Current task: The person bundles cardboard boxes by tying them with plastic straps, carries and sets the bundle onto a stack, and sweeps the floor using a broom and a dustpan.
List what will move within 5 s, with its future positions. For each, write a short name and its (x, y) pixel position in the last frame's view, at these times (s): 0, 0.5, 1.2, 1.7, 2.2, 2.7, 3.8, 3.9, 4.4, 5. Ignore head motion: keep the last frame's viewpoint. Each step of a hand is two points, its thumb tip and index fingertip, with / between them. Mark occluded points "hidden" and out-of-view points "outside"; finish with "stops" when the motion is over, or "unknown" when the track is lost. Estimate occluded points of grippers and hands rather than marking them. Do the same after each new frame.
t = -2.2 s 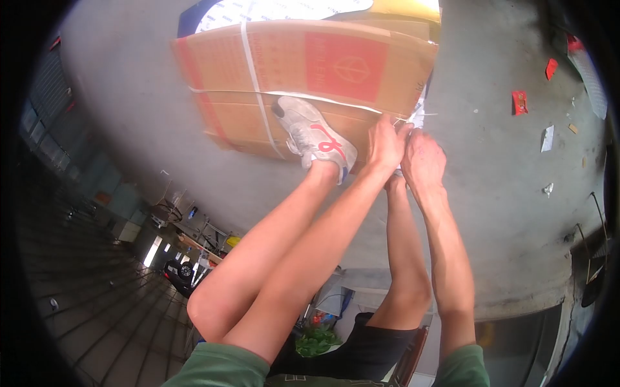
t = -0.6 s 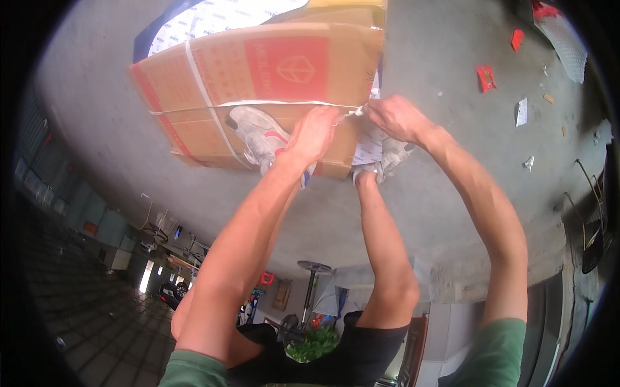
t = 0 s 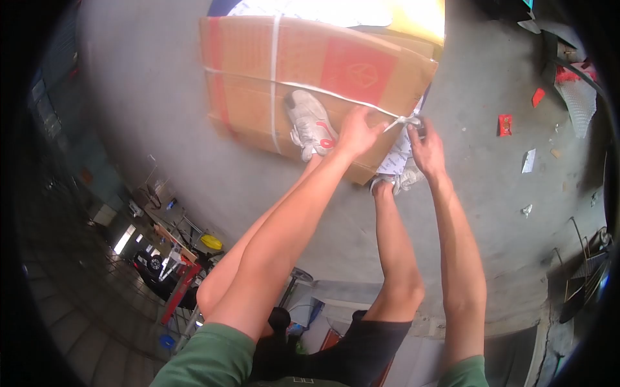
strapped cardboard bundle: (318, 82) (318, 82) (296, 76) (285, 74) (268, 136) outside hidden hidden hidden hidden
left hand: (383, 123)/(374, 110) (277, 116)/(262, 113) (279, 121)/(273, 119) (264, 146)/(255, 134) (232, 231)/(242, 220) outside/(262, 372) unknown
right hand: (412, 127)/(416, 123) (340, 109)/(346, 91) (254, 91)/(272, 97) (254, 96)/(274, 109) (207, 229)/(240, 233) unknown

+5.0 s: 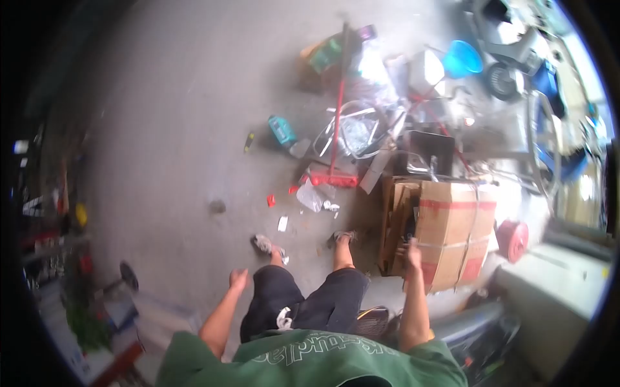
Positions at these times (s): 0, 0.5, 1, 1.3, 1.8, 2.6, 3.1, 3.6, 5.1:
yellow and black utility knife: (249, 141) (249, 141) (249, 141) (249, 141) (250, 138) (178, 190) (174, 147) (178, 73) (278, 71)
red broom: (338, 121) (338, 121) (338, 121) (338, 121) (338, 121) (338, 121) (338, 121) (338, 121) (314, 206)
left hand: (247, 269)/(247, 276) (179, 256)/(181, 259) (150, 199)/(152, 201) (147, 215)/(146, 217) (150, 182)/(150, 185) (125, 121)/(128, 125) (140, 85)/(147, 88) (189, 63)/(195, 72) (287, 81)/(275, 82)
right hand: (415, 237)/(402, 245) (298, 267)/(292, 279) (232, 169)/(236, 179) (232, 146)/(237, 153) (244, 138)/(253, 140) (168, 184)/(174, 196) (164, 145)/(172, 148) (165, 79)/(176, 57) (259, 204)/(261, 190)

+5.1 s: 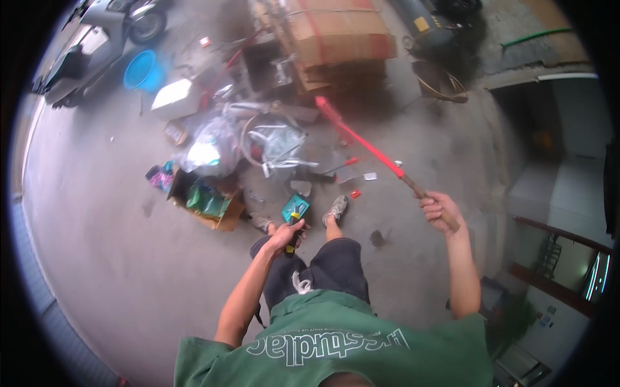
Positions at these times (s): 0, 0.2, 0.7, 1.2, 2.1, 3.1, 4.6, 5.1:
yellow and black utility knife: (293, 234) (335, 201) (349, 174) (349, 177) (354, 145) (358, 179) (309, 240) (285, 272)
red broom: (378, 155) (396, 145) (390, 132) (412, 191) (398, 194) (399, 183) (357, 170) (372, 141)
long-handled metal dustpan: (325, 172) (325, 172) (324, 162) (331, 157) (335, 151) (344, 146) (255, 113) (226, 125)
clear plastic bag: (341, 163) (341, 163) (341, 163) (341, 163) (341, 163) (350, 161) (290, 191) (290, 191)
left hand: (303, 221)/(307, 230) (341, 182)/(344, 192) (353, 162)/(354, 165) (356, 170)/(356, 174) (358, 150)/(354, 156) (369, 177)/(367, 182) (313, 238)/(308, 238) (296, 266)/(291, 264)
right hand: (429, 192)/(419, 195) (436, 179)/(430, 182) (396, 148)/(395, 153) (441, 226)/(441, 232) (440, 233)/(439, 242) (472, 220)/(473, 229) (424, 264)/(433, 268) (428, 254)/(437, 260)

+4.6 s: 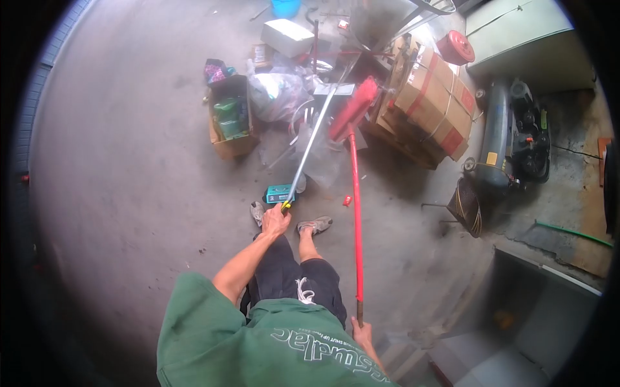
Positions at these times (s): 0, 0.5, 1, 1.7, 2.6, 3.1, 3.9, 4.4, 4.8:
yellow and black utility knife: (285, 209) (248, 206) (173, 239) (191, 257) (181, 251) (182, 255) (200, 286) (225, 294) (254, 290)
red broom: (357, 208) (386, 199) (377, 247) (386, 187) (366, 207) (363, 253) (287, 186) (343, 232) (386, 239)
long-handled metal dustpan: (331, 97) (297, 78) (181, 138) (201, 205) (195, 181) (200, 199) (221, 223) (251, 222) (297, 211)
left hand: (288, 212)/(283, 209) (259, 212)/(256, 208) (183, 232)/(180, 234) (194, 246)/(194, 249) (187, 242)/(185, 243) (188, 246)/(184, 248) (206, 276)/(203, 277) (229, 282)/(226, 285) (263, 281)/(258, 283)
right hand: (352, 318)/(355, 330) (365, 312)/(366, 324) (348, 309)/(344, 321) (378, 253)/(378, 268) (348, 263)/(348, 275) (345, 298)/(343, 311) (331, 239)/(328, 224) (369, 277)/(370, 270) (387, 295)/(391, 292)

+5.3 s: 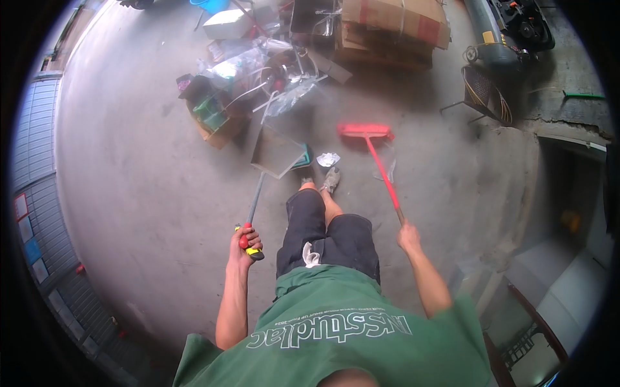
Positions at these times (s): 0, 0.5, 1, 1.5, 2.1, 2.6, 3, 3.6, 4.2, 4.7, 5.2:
yellow and black utility knife: (249, 244) (263, 222) (295, 196) (286, 189) (280, 190) (286, 204) (297, 203) (288, 238) (293, 160) (299, 156) (294, 184)
red broom: (382, 172) (407, 172) (322, 194) (325, 204) (304, 189) (357, 162) (323, 203) (318, 208) (332, 143) (377, 143) (384, 157)
long-handled metal dustpan: (274, 155) (275, 160) (289, 162) (281, 159) (276, 161) (286, 173) (281, 181) (237, 167) (247, 63) (246, 46) (254, 65)
clear plastic bag: (384, 163) (384, 163) (328, 173) (302, 182) (303, 171) (303, 162) hidden hidden hidden hidden hidden
left hand: (249, 229)/(247, 232) (270, 212)/(268, 216) (300, 186)/(299, 188) (293, 185)/(293, 187) (288, 183)/(288, 187) (289, 190)/(286, 194) (294, 191)/(293, 194) (285, 223)/(284, 224) (302, 164)/(295, 163) (306, 160)/(298, 160) (305, 186)/(299, 185)
right hand: (403, 230)/(406, 220) (403, 213)/(405, 216) (328, 251)/(331, 251) (323, 287)/(324, 285) (319, 247)/(312, 245) (387, 221)/(391, 211) (359, 253)/(363, 242) (395, 283)/(397, 265) (390, 246)/(391, 242) (423, 265)/(422, 260) (414, 255)/(415, 253)

